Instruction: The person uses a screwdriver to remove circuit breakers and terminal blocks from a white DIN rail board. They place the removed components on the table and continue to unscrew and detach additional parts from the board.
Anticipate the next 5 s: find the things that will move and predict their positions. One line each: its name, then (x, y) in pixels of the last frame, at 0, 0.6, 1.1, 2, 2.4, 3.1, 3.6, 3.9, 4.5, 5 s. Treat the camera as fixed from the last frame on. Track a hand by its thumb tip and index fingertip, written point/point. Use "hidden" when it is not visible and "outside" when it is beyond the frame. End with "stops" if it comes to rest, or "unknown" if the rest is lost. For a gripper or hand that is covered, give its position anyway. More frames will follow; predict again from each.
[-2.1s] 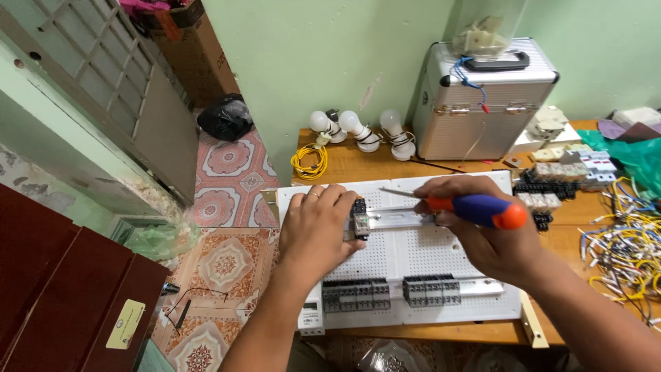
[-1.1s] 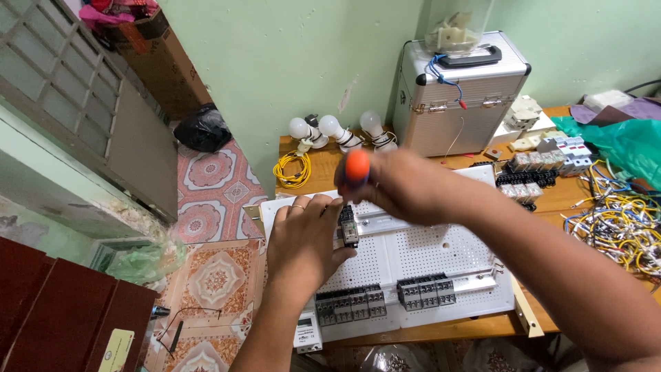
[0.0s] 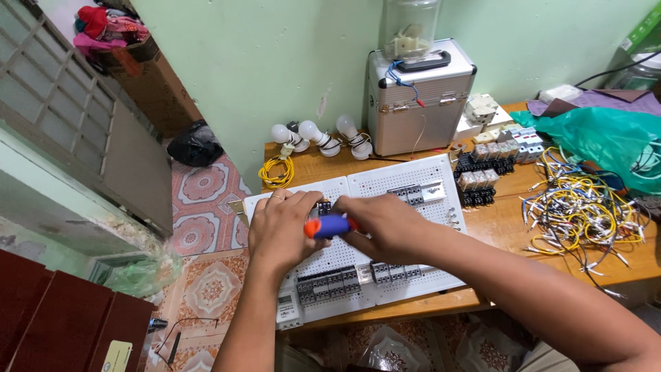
blue and orange screwdriver (handle): (328, 226) (346, 232) (531, 139) (511, 158) (518, 155) (525, 245) (381, 206) (357, 180) (328, 167) (297, 205)
metal screwdriver shaft: hidden hidden hidden hidden hidden (431, 209) (309, 187) (300, 186) (290, 183) hidden
clear relay on black socket: (323, 210) (346, 209) (506, 164) (507, 180) (501, 179) stops
left hand: (324, 240)/(321, 199) (322, 243)/(321, 189) (332, 243)/(321, 191) (334, 243)/(322, 196) (332, 237)/(323, 193) (311, 231)/(291, 206) stops
right hand: (344, 231)/(336, 214) (368, 226)/(351, 201) (516, 155)/(541, 156) (501, 170)/(512, 182) (512, 167)/(526, 177) (484, 246)/(469, 220) (350, 209)/(347, 195) (334, 195)/(334, 177) (308, 181)/(306, 172) (313, 207)/(295, 197)

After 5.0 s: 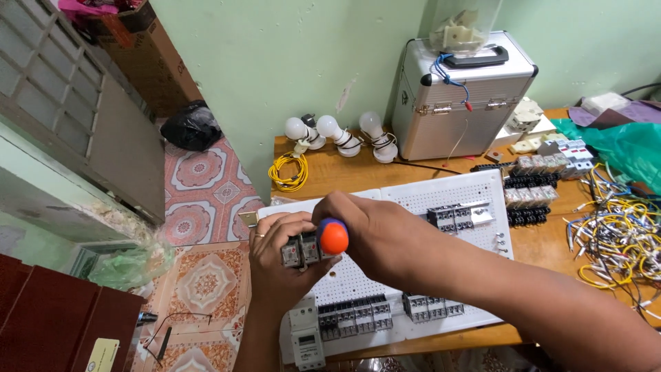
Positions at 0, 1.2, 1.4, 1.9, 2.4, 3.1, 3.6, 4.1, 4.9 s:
blue and orange screwdriver (handle): (332, 235) (323, 276) (326, 288) (588, 196) (598, 172) (592, 178) (593, 200) (589, 188) (493, 215)
metal screwdriver shaft: hidden (428, 237) (429, 236) hidden hidden hidden hidden hidden (389, 218)
clear relay on black socket: hidden (328, 243) (328, 245) (533, 218) (565, 202) (575, 203) (561, 202) stops
left hand: (340, 257)/(312, 229) (337, 265)/(315, 233) (336, 264)/(316, 231) (343, 272)/(316, 231) (344, 268)/(320, 229) (341, 268)/(317, 230) (340, 270)/(315, 230) (341, 269)/(316, 231) (327, 260)/(297, 221)
right hand: (351, 238)/(330, 225) (333, 285)/(329, 250) (346, 273)/(339, 255) (565, 214)/(563, 196) (586, 186)/(596, 194) (573, 189)/(574, 198) (580, 214)/(586, 230) (579, 202)/(589, 206) (443, 224)/(431, 201)

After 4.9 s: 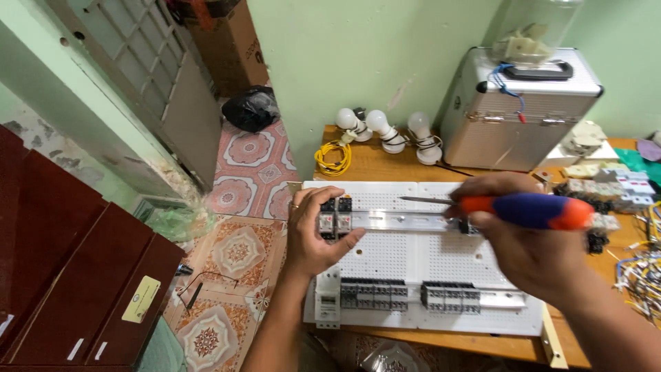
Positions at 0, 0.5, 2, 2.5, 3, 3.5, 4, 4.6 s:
blue and orange screwdriver (handle): (527, 211) (412, 173) (398, 170) (363, 145) (379, 158) (358, 195) (368, 248) (390, 157)
metal screwdriver shaft: (426, 199) (354, 187) (360, 191) (355, 189) (352, 191) hidden hidden (352, 186)
left hand: (361, 231)/(340, 193) (362, 227)/(340, 189) (371, 228)/(351, 193) (369, 229)/(347, 191) (365, 231)/(347, 190) (361, 229)/(344, 190) (354, 228)/(350, 189) (364, 231)/(347, 206)
right hand: (476, 212)/(468, 190) (380, 184)/(378, 175) (367, 187)/(367, 172) (347, 174)/(354, 169) (351, 180)/(354, 170) (341, 200)/(349, 189) (359, 237)/(346, 224) (357, 175)/(360, 165)

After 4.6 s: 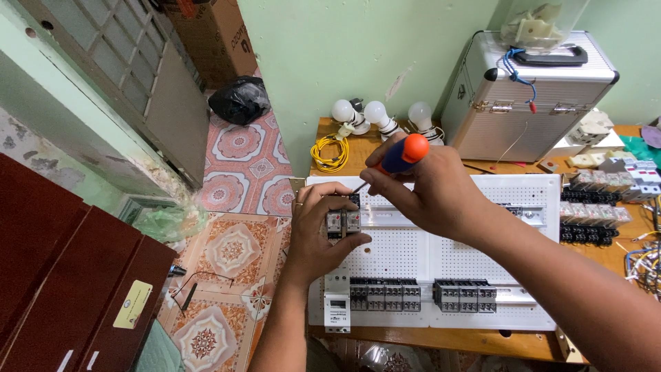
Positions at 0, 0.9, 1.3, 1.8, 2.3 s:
blue and orange screwdriver (handle): (403, 154) (395, 246) (444, 233) (389, 233) outside
metal screwdriver shaft: (360, 187) (366, 196) (368, 200) hidden hidden
right hand: (366, 175)/(368, 163) (366, 234)/(367, 217) (394, 230)/(393, 216) (388, 249)/(402, 244) outside

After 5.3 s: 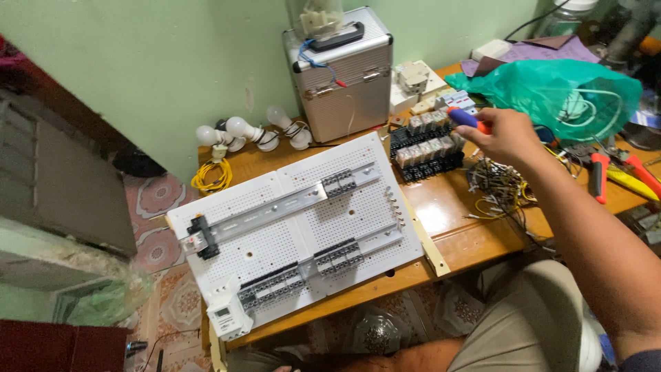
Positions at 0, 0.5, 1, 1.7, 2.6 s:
blue and orange screwdriver (handle): (467, 120) (448, 135) (216, 175) (176, 173) (228, 268)
metal screwdriver shaft: hidden (425, 182) (174, 211) (170, 215) hidden
right hand: (459, 131)/(471, 122) (428, 165)/(431, 153) (200, 196)/(196, 182) (177, 200)/(171, 185) (220, 255)/(198, 250)

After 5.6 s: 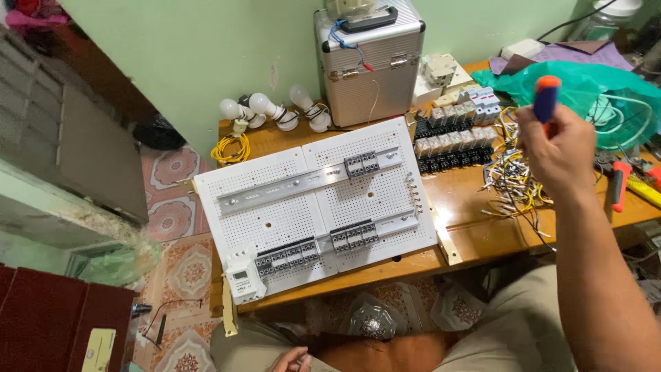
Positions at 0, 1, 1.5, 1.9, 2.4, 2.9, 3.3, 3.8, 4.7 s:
blue and orange screwdriver (handle): (545, 99) (405, 262) (331, 348) (379, 352) (385, 367) outside outside (415, 335) (439, 85)
metal screwdriver shaft: hidden hidden (495, 353) (493, 348) (489, 347) (462, 352) (464, 370) (375, 287) (384, 115)

